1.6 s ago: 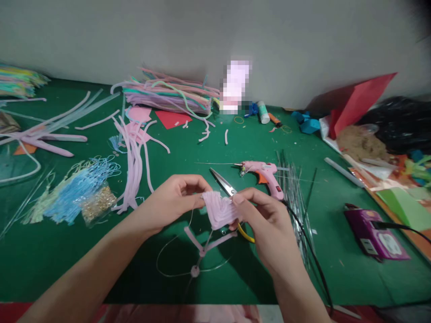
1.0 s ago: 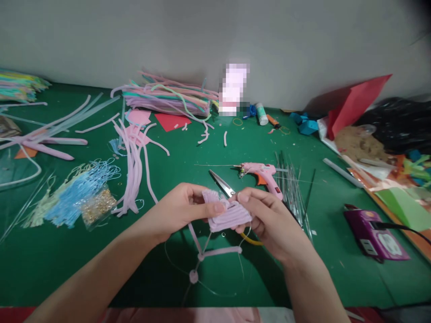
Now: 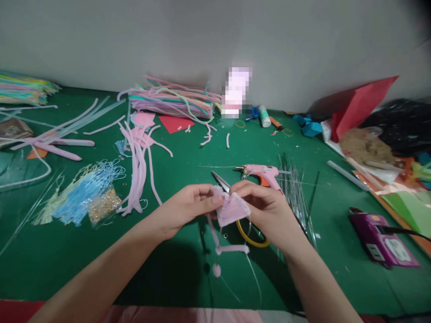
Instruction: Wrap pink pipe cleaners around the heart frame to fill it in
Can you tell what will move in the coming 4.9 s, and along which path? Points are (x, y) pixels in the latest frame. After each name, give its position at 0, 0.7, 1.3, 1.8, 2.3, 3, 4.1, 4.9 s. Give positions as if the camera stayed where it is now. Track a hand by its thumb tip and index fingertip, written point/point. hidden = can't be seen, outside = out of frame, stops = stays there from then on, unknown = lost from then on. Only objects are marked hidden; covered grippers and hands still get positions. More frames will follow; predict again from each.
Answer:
pink pipe cleaner heart on wire frame: (230, 212) (219, 195) (216, 201) (214, 202) (217, 200) (211, 200) (223, 214) (219, 218)
left hand: (230, 200)/(226, 204) (221, 205)/(231, 195) (226, 199)/(222, 204) (223, 196)/(218, 203) (226, 197)/(221, 201) (215, 206)/(212, 210) (233, 213)/(227, 213) (229, 218)/(207, 225)
right hand: (229, 204)/(232, 206) (233, 184)/(232, 191) (228, 191)/(226, 184) (232, 194)/(232, 194) (235, 195)/(233, 194) (224, 202)/(222, 203) (246, 212)/(237, 212) (225, 204)/(222, 209)

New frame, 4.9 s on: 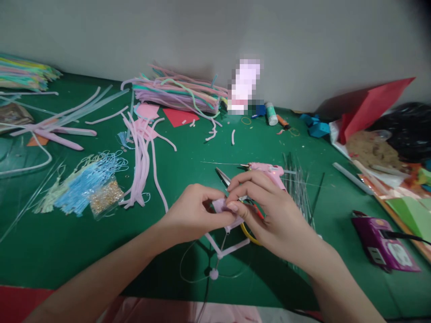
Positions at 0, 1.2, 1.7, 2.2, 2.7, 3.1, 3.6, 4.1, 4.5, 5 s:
pink pipe cleaner heart on wire frame: (226, 214) (231, 215) (233, 217) (234, 219) (232, 207) (228, 208) (216, 224) (226, 218) (230, 215) (230, 214)
left hand: (236, 215)/(213, 221) (226, 195)/(224, 202) (222, 198)/(223, 205) (224, 199)/(224, 205) (221, 190)/(221, 189) (216, 190)/(215, 196) (210, 210)/(209, 214) (221, 199)/(220, 203) (217, 195)/(219, 202) (221, 196)/(216, 204)
right hand: (233, 201)/(229, 205) (225, 217)/(228, 209) (227, 218)/(238, 218) (230, 217)/(243, 220) (234, 198)/(232, 204) (224, 203)/(232, 211) (213, 223)/(216, 219) (221, 208)/(225, 211) (223, 203)/(226, 208) (221, 203)/(223, 206)

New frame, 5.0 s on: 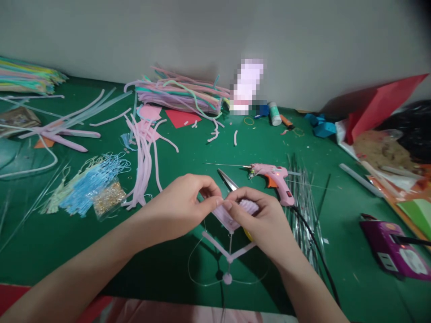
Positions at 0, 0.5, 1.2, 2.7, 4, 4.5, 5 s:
left hand: (223, 199)/(218, 207) (230, 192)/(225, 197) (238, 209)/(232, 213) (239, 207)/(226, 214) (233, 205)/(228, 211) (235, 208)/(227, 214) (239, 209)/(232, 212)
right hand: (223, 205)/(225, 209) (241, 200)/(240, 204) (242, 203)/(241, 207) (243, 196)/(244, 203) (237, 204)/(236, 194) (237, 202)/(236, 197) (238, 201)/(237, 200)

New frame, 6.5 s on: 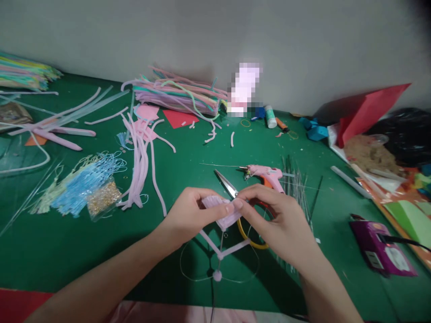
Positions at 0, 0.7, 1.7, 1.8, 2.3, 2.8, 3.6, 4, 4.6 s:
pink pipe cleaner heart on wire frame: (223, 214) (227, 210) (222, 214) (221, 213) (221, 214) (222, 214) (216, 195) (240, 190) (226, 200)
left hand: (237, 206)/(226, 217) (235, 210)/(228, 213) (227, 211)/(225, 213) (227, 210)/(223, 212) (228, 213)/(223, 214) (228, 215)/(224, 214) (222, 188)/(218, 197) (226, 192)/(236, 195) (223, 189)/(217, 191)
right hand: (236, 202)/(235, 210) (237, 198)/(240, 207) (230, 203)/(234, 211) (232, 202)/(234, 209) (232, 206)/(231, 205) (234, 203)/(232, 208) (240, 200)/(235, 197) (240, 194)/(227, 185) (226, 203)/(223, 199)

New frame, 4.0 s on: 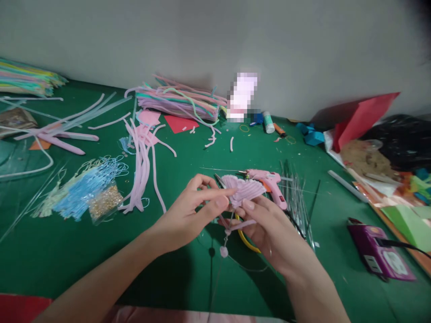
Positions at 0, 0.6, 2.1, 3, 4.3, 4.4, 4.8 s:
pink pipe cleaner heart on wire frame: (240, 194) (226, 204) (219, 211) (223, 214) (225, 218) stops
left hand: (226, 196)/(236, 199) (223, 193)/(218, 195) (226, 205)/(220, 194) (227, 208)/(223, 199) (230, 211)/(222, 199) (230, 212)/(222, 200) (233, 214)/(224, 202)
right hand: (239, 198)/(227, 190) (226, 207)/(223, 203) (233, 202)/(231, 205) (234, 202)/(232, 208) (237, 208)/(238, 215) stops

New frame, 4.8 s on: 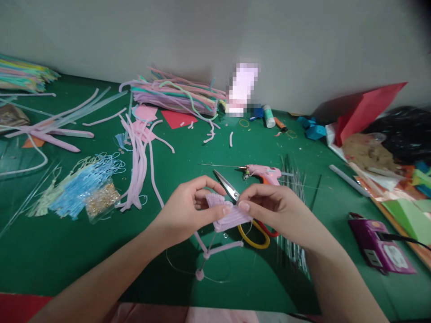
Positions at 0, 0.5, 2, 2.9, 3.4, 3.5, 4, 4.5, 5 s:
pink pipe cleaner heart on wire frame: (226, 216) (217, 216) (218, 213) (221, 212) (221, 217) (221, 216) (222, 217) (226, 221) (225, 222)
left hand: (231, 211)/(223, 199) (231, 213)/(215, 218) (232, 213)/(216, 215) (227, 205)/(221, 206) (225, 209)/(219, 209) (226, 208)/(220, 208) (228, 212)/(215, 214) (229, 220)/(219, 217) (226, 222)/(218, 217)
right hand: (235, 205)/(239, 211) (225, 206)/(227, 211) (234, 191)/(225, 205) (221, 210)/(225, 203) (222, 219)/(225, 209) (223, 217)/(227, 209) (224, 204)/(222, 206) (222, 207)/(226, 209) (224, 206)/(225, 213)

